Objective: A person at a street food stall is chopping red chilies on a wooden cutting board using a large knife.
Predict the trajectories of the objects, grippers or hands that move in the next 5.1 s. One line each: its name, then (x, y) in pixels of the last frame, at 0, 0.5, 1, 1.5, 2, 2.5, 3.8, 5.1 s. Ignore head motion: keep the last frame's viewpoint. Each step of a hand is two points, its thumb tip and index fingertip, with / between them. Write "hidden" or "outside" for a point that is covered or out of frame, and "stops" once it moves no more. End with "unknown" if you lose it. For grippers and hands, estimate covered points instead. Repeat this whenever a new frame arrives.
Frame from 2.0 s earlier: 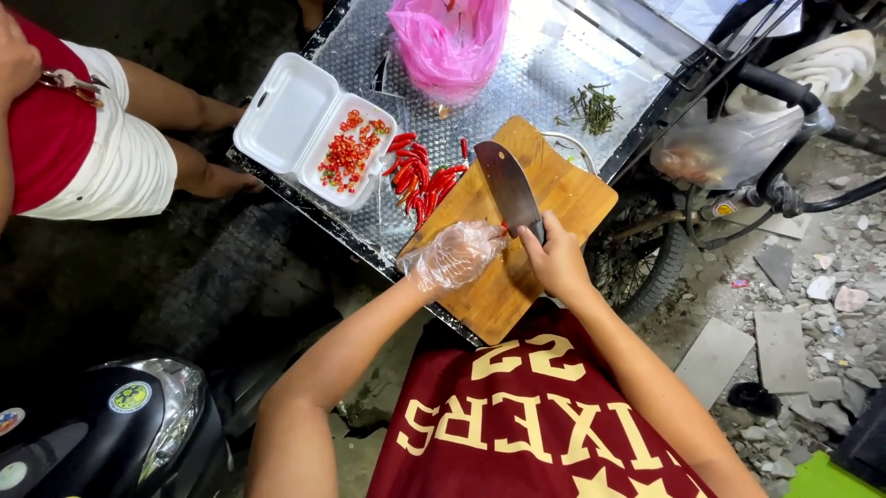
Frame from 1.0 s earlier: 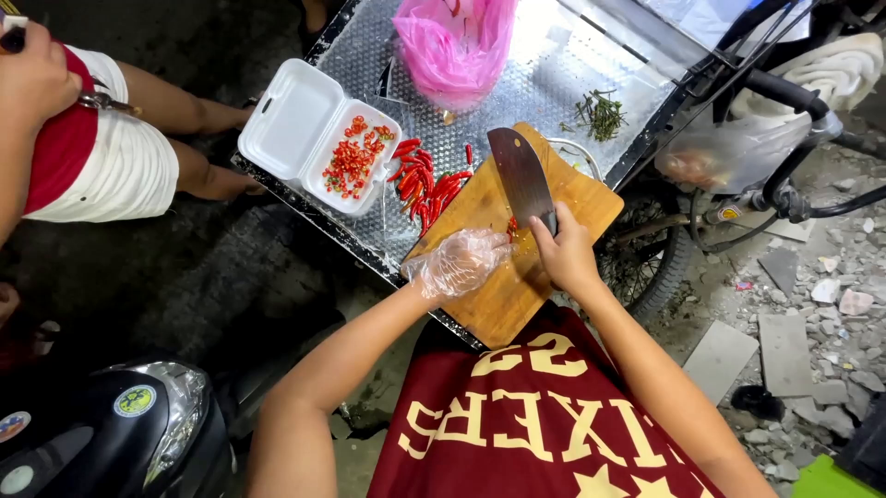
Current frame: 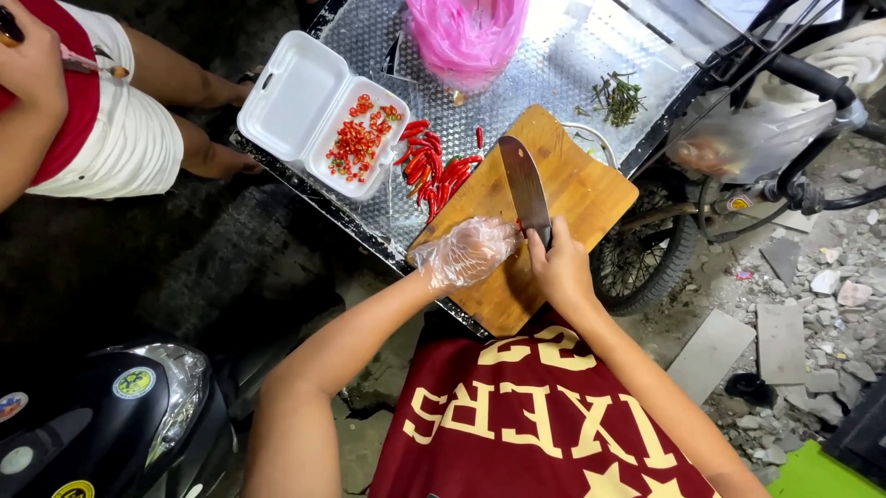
large cleaver knife with black handle: (526, 190) (523, 192) (521, 169) (538, 200) (541, 204) (543, 198) (525, 165) (528, 169)
left hand: (515, 243)/(510, 247) (512, 244)/(508, 243) (516, 242)/(514, 237) (484, 229)/(500, 224) (411, 194)/(422, 188) (447, 213)/(454, 213) (504, 246)/(514, 252) (514, 247)/(513, 245)
right hand: (531, 235)/(543, 238) (529, 239)/(544, 242) (523, 208)/(543, 216) (545, 239)/(560, 264) (550, 241)/(567, 260) (550, 235)/(559, 223) (528, 208)/(538, 211) (528, 209)/(538, 211)

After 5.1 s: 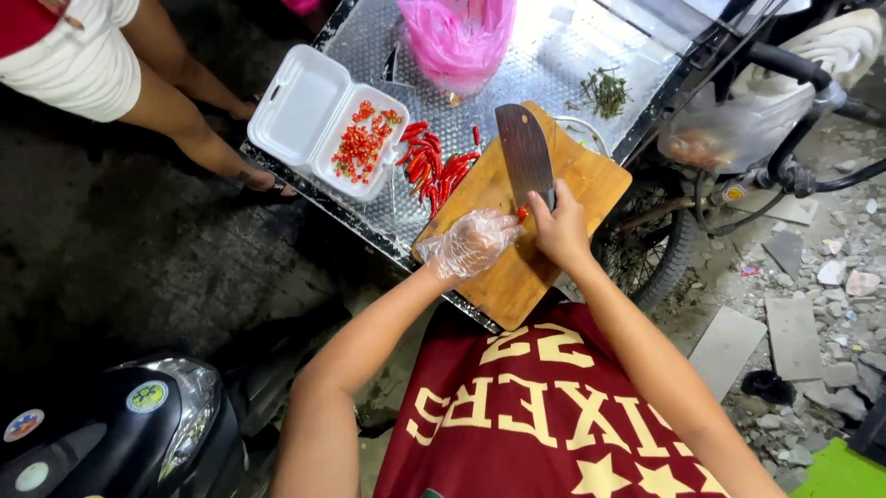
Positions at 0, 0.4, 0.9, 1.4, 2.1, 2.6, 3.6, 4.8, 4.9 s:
large cleaver knife with black handle: (527, 159) (525, 179) (534, 167) (522, 179) (518, 179) (533, 176) (523, 176) (515, 166) (518, 159)
right hand: (529, 196)/(539, 199) (533, 220)/(542, 224) (538, 209)/(549, 213) (530, 221)/(539, 225) (528, 221)/(542, 226) (540, 218)/(551, 225) (528, 217)/(542, 219) (520, 204)/(534, 206) (528, 198)/(537, 202)

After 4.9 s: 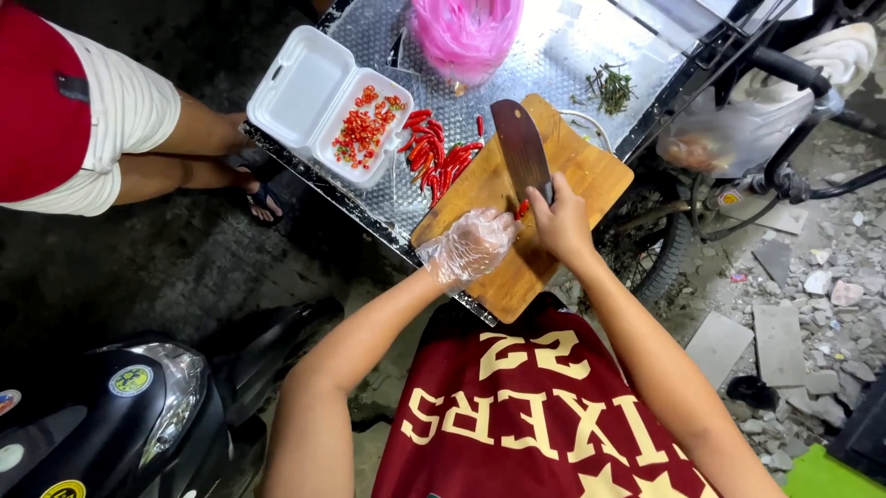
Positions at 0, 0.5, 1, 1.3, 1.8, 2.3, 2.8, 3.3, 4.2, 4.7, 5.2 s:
large cleaver knife with black handle: (522, 152) (518, 177) (521, 182) (530, 163) (519, 180) (513, 181) (515, 185) (514, 185) (525, 172) (519, 191) (514, 192)
red chili pepper: (522, 210) (516, 221) (517, 224) (514, 216) (515, 221) (514, 223) (515, 223) (517, 221) (520, 216) (520, 225) (520, 234)
left hand: (511, 230)/(509, 235) (507, 234)/(509, 235) (510, 231)/(511, 233) (509, 231)/(510, 233) (508, 237)/(510, 237) (508, 243)/(508, 238) (493, 252)/(494, 259) (501, 233)/(501, 245) (515, 244)/(510, 246) (507, 241)/(505, 249) (512, 241)/(505, 252)
right hand: (530, 192)/(540, 196) (528, 219)/(540, 226) (529, 226)/(543, 231) (538, 205)/(546, 209) (533, 224)/(541, 227) (529, 221)/(539, 227) (534, 225)/(542, 230) (527, 227)/(539, 231) (539, 212)/(549, 213) (532, 229)/(541, 230) (525, 230)/(536, 235)

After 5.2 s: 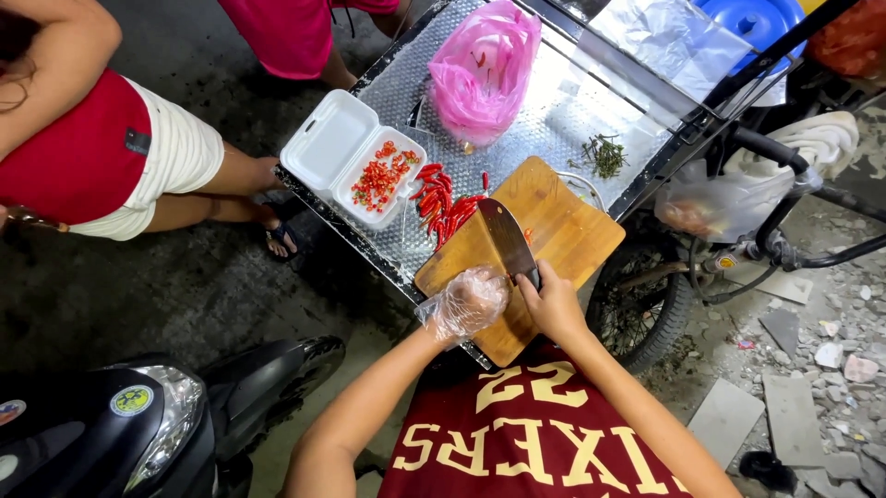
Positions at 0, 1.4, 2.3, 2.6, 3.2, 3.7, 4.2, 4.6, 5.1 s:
large cleaver knife with black handle: (509, 242) (505, 244) (511, 234) (553, 209) (538, 242) (575, 234) (551, 263) (539, 270) (545, 223)
red chili pepper: (514, 281) hidden hidden (523, 254) (518, 261) (542, 261) (519, 273) (522, 274) (523, 227)
left hand: (506, 288)/(499, 297) (504, 295)/(500, 301) (505, 285)/(497, 288) (479, 295)/(479, 294) (503, 270)/(493, 260) (521, 273)/(525, 256) (505, 284)/(501, 267) (504, 285)/(493, 266) (485, 290)/(475, 277)
right hand: (519, 278)/(529, 283) (518, 282)/(528, 285) (517, 266)/(528, 266) (569, 240)/(571, 243) (568, 262)/(577, 267) (614, 256)/(611, 235) (588, 288)/(583, 260) (578, 292)/(572, 267) (589, 247)/(584, 222)

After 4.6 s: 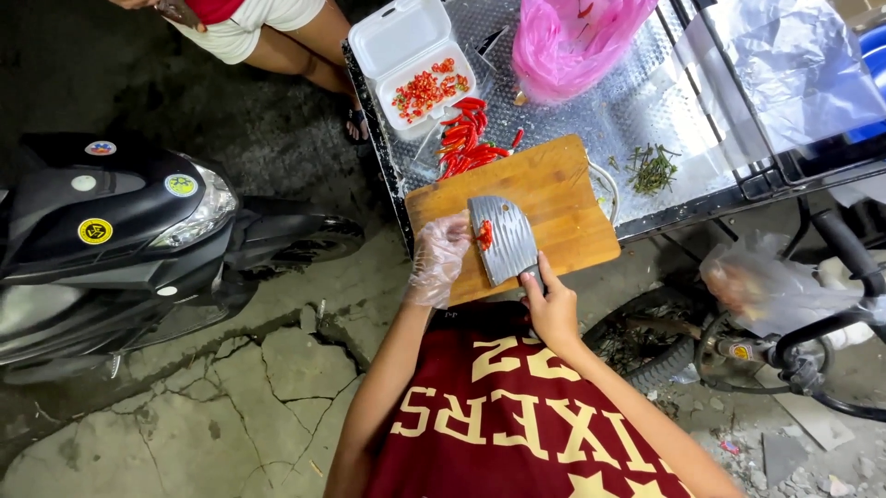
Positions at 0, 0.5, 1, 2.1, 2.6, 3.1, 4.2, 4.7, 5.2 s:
large cleaver knife with black handle: (504, 239) (528, 197) (455, 83) (450, 39) (531, 115) (600, 197) (557, 195) (536, 186) (536, 181)
red chili pepper: (485, 234) (506, 190) (427, 85) (434, 81) hidden hidden hidden hidden hidden
left hand: (469, 238)/(468, 216) (446, 232)/(445, 216) (408, 62)/(421, 67) (423, 104)/(419, 97) (452, 118)/(445, 130) (490, 151)/(487, 152) (518, 209)/(517, 213) stops
right hand: (526, 278)/(537, 253) (553, 240)/(566, 216) (478, 110)/(492, 88) (456, 75)/(478, 52) (545, 151)/(562, 145) (623, 235)/(624, 224) (565, 229)/(574, 237) (532, 220)/(540, 231) (528, 218)/(536, 229)

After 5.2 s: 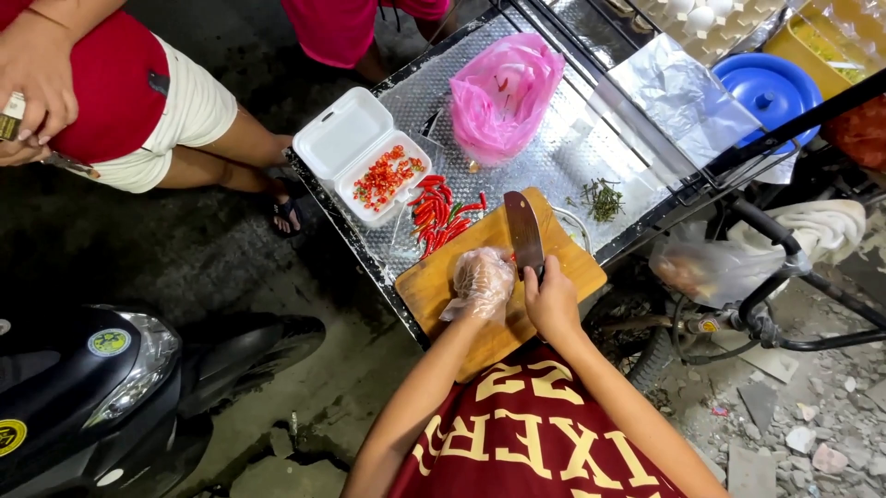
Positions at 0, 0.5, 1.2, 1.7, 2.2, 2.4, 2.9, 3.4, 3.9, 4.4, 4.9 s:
large cleaver knife with black handle: (523, 234) (523, 230) (522, 208) (527, 226) (523, 230) (524, 238) (515, 214) (527, 222) (518, 224) (520, 239) (524, 210)
right hand: (528, 269)/(537, 277) (526, 266)/(536, 272) (525, 242)/(536, 244) (528, 259)/(539, 260) (529, 264)/(539, 268) (531, 273)/(543, 278) (515, 247)/(528, 249) (531, 258)/(540, 257) (520, 260)/(533, 266) (522, 271)/(534, 275) (529, 235)/(539, 240)

